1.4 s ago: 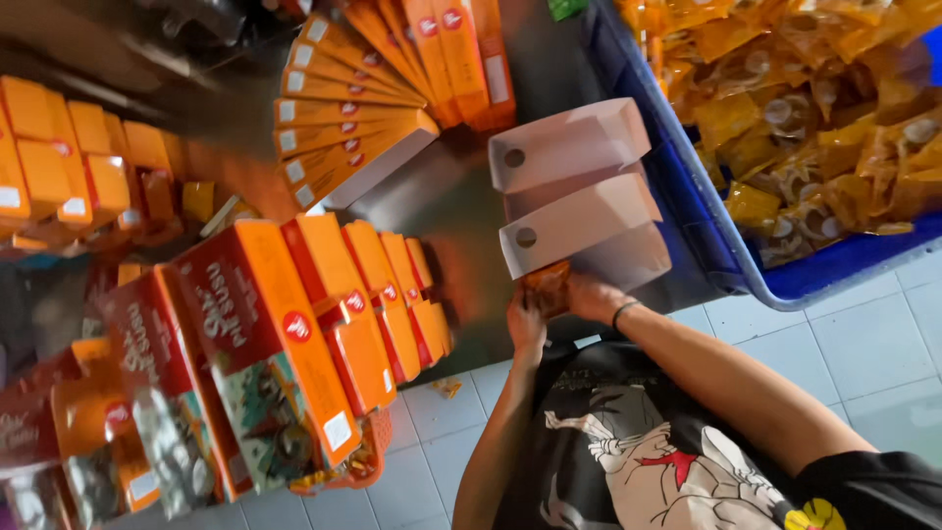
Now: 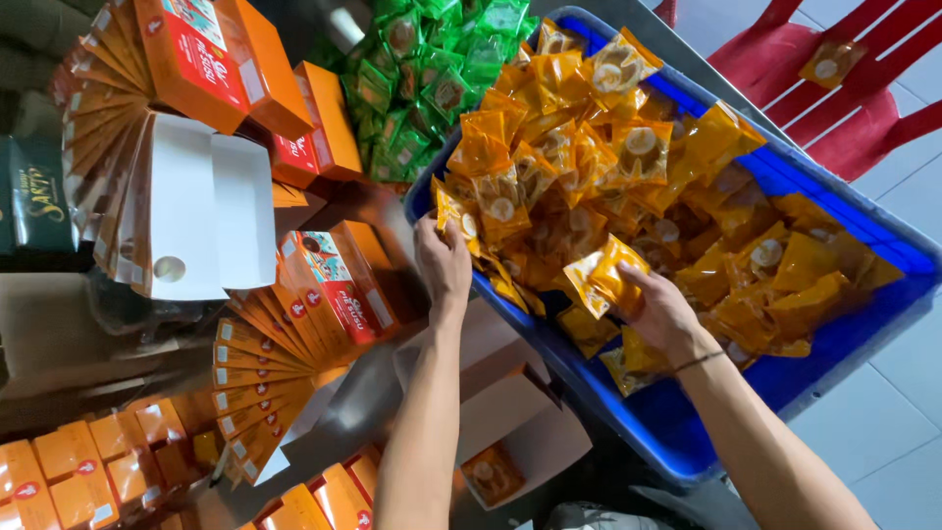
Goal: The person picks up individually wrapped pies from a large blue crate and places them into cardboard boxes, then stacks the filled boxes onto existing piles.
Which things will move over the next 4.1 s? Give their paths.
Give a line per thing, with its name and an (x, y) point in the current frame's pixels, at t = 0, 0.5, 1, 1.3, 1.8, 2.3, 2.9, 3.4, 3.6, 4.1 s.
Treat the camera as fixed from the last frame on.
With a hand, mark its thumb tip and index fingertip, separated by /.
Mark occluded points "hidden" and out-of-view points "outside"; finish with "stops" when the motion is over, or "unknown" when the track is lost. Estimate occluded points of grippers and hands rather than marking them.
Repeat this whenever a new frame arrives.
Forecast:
bunch of orange-wrapped pies: (606, 278) (534, 376) (443, 483) (449, 506) (462, 484) (515, 469) (509, 457) (525, 465) stops
orange-wrapped pie: (500, 203) (500, 203) (500, 203) (500, 203) (500, 203) (500, 203) (500, 203) (500, 203) (500, 203) (498, 227)
orange-wrapped pie: (639, 150) (639, 150) (639, 150) (639, 150) (639, 150) (639, 150) (639, 150) (639, 150) (637, 152) (643, 273)
left hand: (450, 234)/(446, 241) (529, 399)/(522, 364) (446, 515)/(451, 468) outside/(436, 491) (480, 511)/(483, 492) (499, 500)/(488, 476) (524, 484)/(504, 455) (518, 415)/(495, 390) (519, 294)/(520, 288) (516, 247)/(507, 256)
right hand: (610, 270)/(611, 269) (530, 380)/(537, 348) (468, 514)/(457, 476) (485, 487)/(491, 439) (478, 492)/(483, 482) (515, 456)/(515, 428) (537, 470)/(540, 447) (641, 228)/(651, 225) (643, 163)/(690, 175) (654, 288)/(660, 272)

